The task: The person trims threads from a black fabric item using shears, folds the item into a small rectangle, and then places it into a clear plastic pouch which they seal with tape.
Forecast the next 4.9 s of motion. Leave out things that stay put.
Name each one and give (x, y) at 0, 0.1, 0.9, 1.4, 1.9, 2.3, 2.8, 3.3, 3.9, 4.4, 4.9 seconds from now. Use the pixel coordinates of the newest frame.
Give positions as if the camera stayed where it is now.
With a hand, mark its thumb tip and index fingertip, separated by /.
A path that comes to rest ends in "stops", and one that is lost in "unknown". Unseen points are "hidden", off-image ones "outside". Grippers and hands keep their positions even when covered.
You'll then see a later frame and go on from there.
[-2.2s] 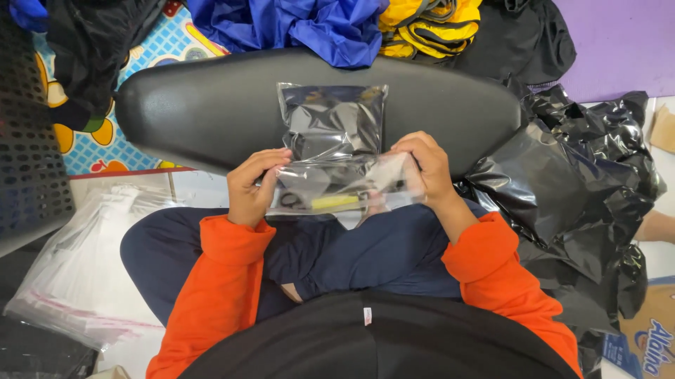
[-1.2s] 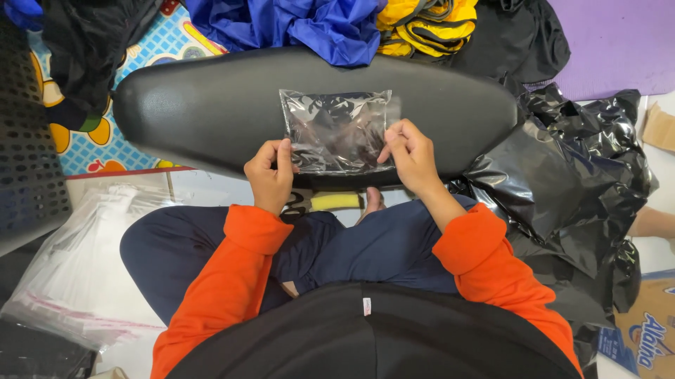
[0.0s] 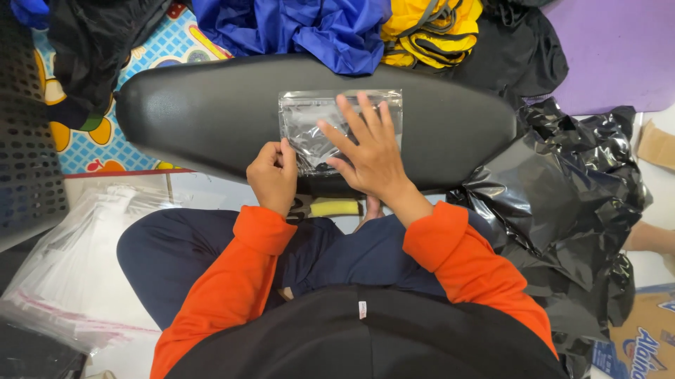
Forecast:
clear plastic pouch with folded black fabric: (337, 132) (335, 134) (334, 134) (342, 138) (327, 120) (323, 118) (318, 115) (315, 133) (320, 140) (317, 136) (313, 136)
left hand: (282, 142)/(289, 158) (282, 142)/(286, 151) (336, 147)/(321, 109) (338, 149)/(327, 112) (323, 139)/(319, 105) (324, 133)/(318, 98) (323, 134)/(314, 101) (56, 250)/(39, 236) outside unknown
right hand: (330, 158)/(323, 120) (325, 155)/(316, 120) (339, 136)/(325, 116) (359, 129)/(368, 107) (331, 154)/(329, 134) (322, 154)/(321, 107) (326, 156)/(320, 105) (347, 142)/(359, 118) (345, 148)/(360, 134) (341, 142)/(355, 128) (329, 142)/(350, 126)

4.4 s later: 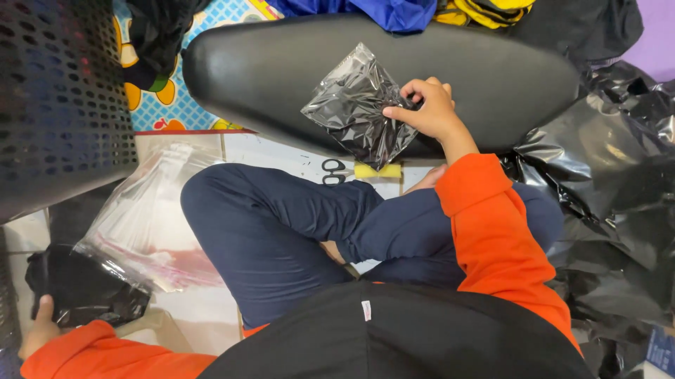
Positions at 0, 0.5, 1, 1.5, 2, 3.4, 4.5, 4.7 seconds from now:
clear plastic pouch with folded black fabric: (362, 107) (358, 106) (411, 93) (447, 91) (461, 95) (449, 74) (389, 127) (382, 127)
black plastic mailer bag: (67, 251) (44, 252) (318, 72) (342, 77) (384, 61) (252, 60) (279, 71) (275, 75)
right hand: (387, 114)/(402, 99) (375, 113)/(398, 97) (413, 94)/(442, 83) (447, 94)/(478, 74) (338, 131)/(355, 111) (463, 63)/(477, 35) (387, 130)/(401, 80) (373, 127)/(381, 83)

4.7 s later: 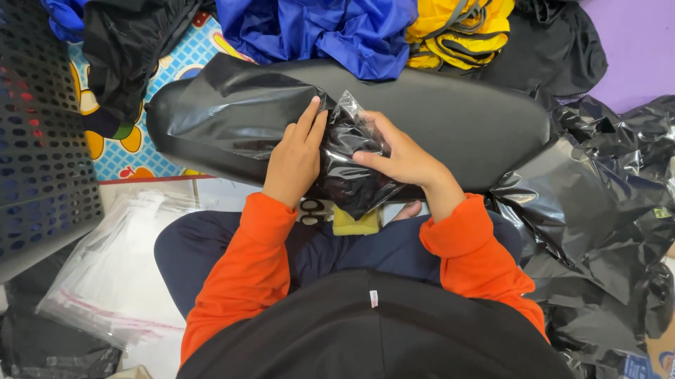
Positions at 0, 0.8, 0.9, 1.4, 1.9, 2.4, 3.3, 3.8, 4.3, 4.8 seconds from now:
clear plastic pouch with folded black fabric: (356, 158) (334, 162) (334, 162) (347, 185) (352, 159) (350, 159) (356, 143) (361, 153) (354, 152) (352, 142)
black plastic mailer bag: (248, 111) (237, 117) (237, 119) (246, 114) (245, 114) (249, 117) (263, 107) (249, 121) (295, 100) (266, 98)
left hand: (308, 138)/(323, 109) (291, 131)/(316, 105) (297, 131)/(321, 109) (305, 136)/(330, 117) (300, 145)/(326, 117) (301, 149)/(324, 111) (298, 152)/(323, 116) (309, 157)/(331, 111) (310, 132)/(254, 119) (292, 119)/(303, 116)
right hand: (348, 158)/(353, 115) (360, 191)/(326, 174) (359, 187)/(326, 166) (373, 184)/(343, 148) (368, 150)/(357, 114) (327, 208)/(326, 131) (350, 152)/(356, 114) (330, 172)/(322, 143) (338, 162)/(352, 129) (404, 114)/(423, 87)

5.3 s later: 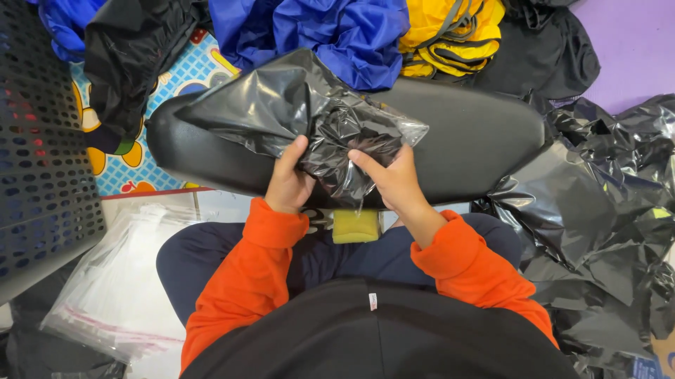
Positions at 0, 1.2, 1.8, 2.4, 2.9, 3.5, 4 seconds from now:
clear plastic pouch with folded black fabric: (361, 145) (348, 154) (387, 143) (395, 140) (363, 148) (383, 161) (412, 150)
black plastic mailer bag: (264, 103) (294, 95) (273, 67) (318, 70) (297, 84) (289, 79) (375, 77)
left hand: (300, 145)/(315, 130) (307, 147)/(297, 128) (327, 145)/(320, 142) (337, 148)/(336, 149) (324, 149)/(330, 144) (348, 165)/(360, 168) (341, 161)/(302, 129)
right hand: (350, 153)/(360, 136) (360, 152)/(362, 150) (368, 145)/(370, 149) (380, 141)/(380, 124) (336, 175)/(373, 134) (366, 184)/(362, 177) (393, 165)/(384, 154)

